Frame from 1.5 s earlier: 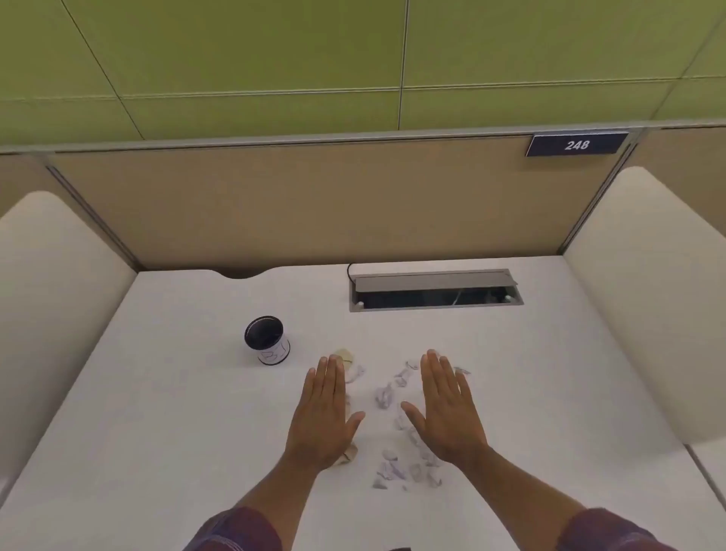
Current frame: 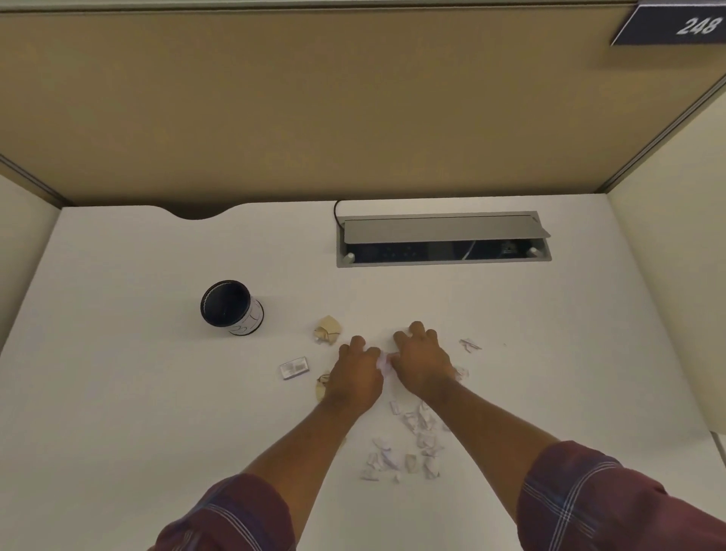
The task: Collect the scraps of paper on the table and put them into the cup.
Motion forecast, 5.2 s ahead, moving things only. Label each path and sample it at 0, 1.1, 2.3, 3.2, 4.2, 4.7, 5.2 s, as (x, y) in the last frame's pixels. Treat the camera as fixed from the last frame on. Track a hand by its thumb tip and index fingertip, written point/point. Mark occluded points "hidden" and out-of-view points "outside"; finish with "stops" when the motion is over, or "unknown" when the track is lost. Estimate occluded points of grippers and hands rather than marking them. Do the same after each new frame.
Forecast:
bunch of white paper scraps: (382, 362) (342, 364) (141, 343) (217, 304) hidden hidden hidden
bunch of white paper scraps: hidden (388, 360) (214, 304) hidden hidden hidden hidden
bunch of white paper scraps: (381, 460) (381, 460) (381, 460) (381, 460) (381, 460) (406, 456) (405, 445)
left hand: (381, 359)/(377, 360) (335, 368)/(343, 359) (158, 345)/(161, 341) (226, 306)/(227, 297) (410, 451)/(393, 390) (408, 490)/(402, 420) (413, 461)/(408, 437)
right hand: (396, 354)/(400, 343) (378, 364)/(383, 362) (213, 306)/(221, 295) (336, 339)/(330, 337) (451, 380)/(465, 346) (429, 487)/(424, 409) (432, 455)/(426, 435)

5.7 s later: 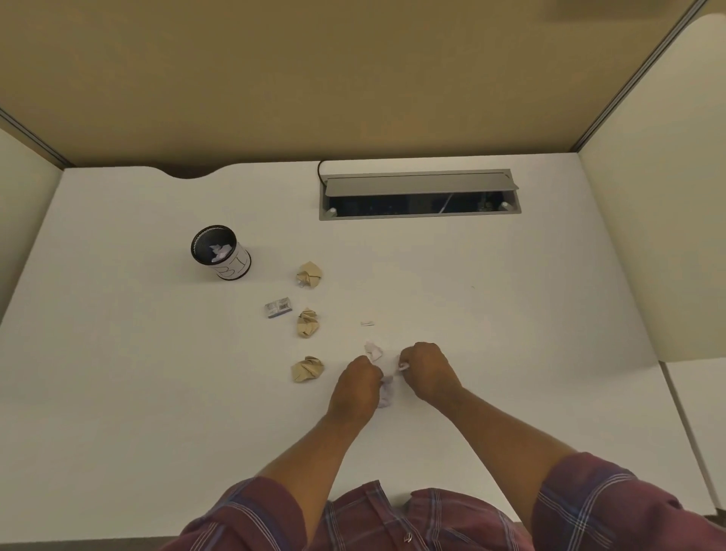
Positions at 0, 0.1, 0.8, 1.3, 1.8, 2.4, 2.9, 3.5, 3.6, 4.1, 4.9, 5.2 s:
bunch of white paper scraps: (404, 366) (407, 364) (307, 294) (226, 238) (231, 249) hidden hidden hidden hidden hidden hidden hidden
bunch of white paper scraps: (381, 381) (380, 378) (263, 317) (207, 327) (194, 315) (227, 241) (221, 245) hidden hidden hidden hidden hidden
bunch of white paper scraps: hidden hidden (371, 398) (371, 398) (371, 398) (371, 398) (371, 398) (371, 398) (371, 398) (374, 388) (414, 368) (417, 366)
small white paper scraps: hidden hidden (339, 396) (339, 396) (339, 396) (339, 396) (339, 396) (339, 396) (339, 396) (351, 370) (369, 327) (371, 327)
left hand: (380, 384)/(381, 387) (374, 384)/(374, 389) (249, 322)/(249, 331) (185, 326)/(181, 342) (172, 317)/(173, 322) (206, 241)/(208, 245) (209, 251)/(205, 238) (318, 382)/(318, 361) (332, 399)/(333, 375) (344, 399)/(346, 398) (364, 331)/(364, 332) (363, 324)/(368, 327)
right hand: (410, 368)/(406, 370) (411, 369)/(406, 371) (278, 309)/(287, 305) (202, 243)/(203, 244) (218, 243)/(212, 237) (318, 302)/(314, 293) (364, 332)/(359, 325) (372, 386)/(379, 355) (371, 406)/(376, 355) (380, 394)/(370, 357) (420, 368)/(421, 373) (429, 370)/(430, 373)

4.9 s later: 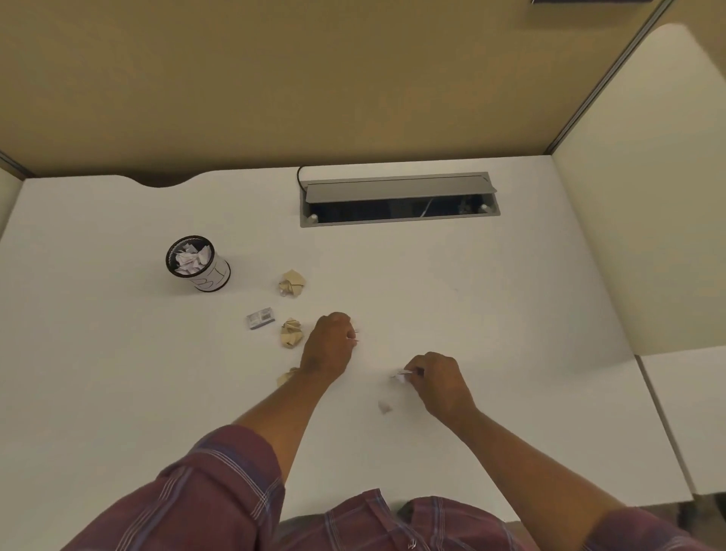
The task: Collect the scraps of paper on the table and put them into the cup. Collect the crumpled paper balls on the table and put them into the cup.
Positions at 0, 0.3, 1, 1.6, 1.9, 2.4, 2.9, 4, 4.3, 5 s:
crumpled tan paper ball: (292, 283) (292, 283) (292, 283) (292, 283) (292, 283) (292, 283) (292, 283) (292, 283) (290, 286) (276, 276)
crumpled tan paper ball: (292, 333) (292, 333) (292, 333) (292, 333) (292, 333) (292, 333) (292, 333) (292, 333) (292, 333) (291, 353)
bunch of white paper scraps: (402, 374) (404, 373) (401, 378) (409, 384) (370, 361) (233, 294) (190, 253) hidden hidden hidden
small white paper scraps: (355, 335) (357, 334) (381, 404) (375, 415) (318, 395) (187, 313) (150, 259) hidden hidden hidden
left hand: (350, 339)/(350, 340) (349, 332)/(354, 335) (374, 410)/(381, 388) (364, 418)/(372, 416) (314, 403)/(319, 396) (182, 317)/(184, 312) (148, 266)/(150, 261) (247, 334)/(240, 312) (289, 391)/(288, 324) (289, 369)/(298, 353)
right hand: (407, 374)/(408, 379) (416, 376)/(417, 379) (405, 378)/(407, 381) (412, 388)/(411, 390) (366, 366)/(371, 371) (223, 292)/(229, 300) (192, 258)/(194, 254) (317, 299)/(317, 289) (296, 302)/(290, 273) (309, 300)/(304, 298)

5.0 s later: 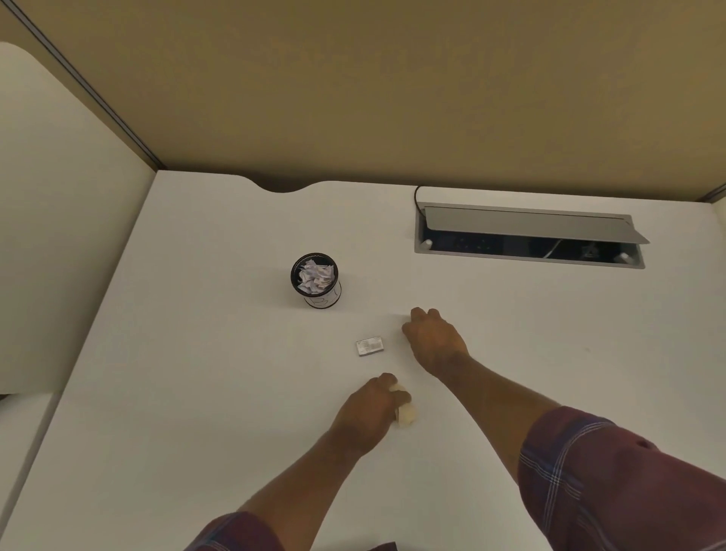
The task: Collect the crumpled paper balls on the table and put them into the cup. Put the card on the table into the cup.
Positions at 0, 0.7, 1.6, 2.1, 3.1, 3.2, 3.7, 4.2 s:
small printed card: (370, 345) (370, 345) (370, 345) (370, 345) (364, 345) (365, 347) (354, 287) (317, 264)
crumpled tan paper ball: (398, 390) (312, 354) (253, 338) (299, 273) hidden hidden hidden hidden
crumpled tan paper ball: (405, 414) (326, 352) (273, 331) (316, 271) (320, 275) stops
left hand: (399, 409)/(406, 391) (329, 353)/(318, 349) (266, 334)/(254, 323) (297, 286)/(292, 265) (282, 338)/(265, 309) (282, 343)/(264, 316) (289, 358)/(268, 325) (288, 359)/(267, 324)
right hand: (424, 336)/(416, 332) (371, 307)/(369, 296) (319, 283)/(307, 271) (354, 285)/(351, 281) (373, 356)/(369, 341) (377, 353)/(373, 344) (350, 293)/(358, 285) (316, 263)/(327, 269)

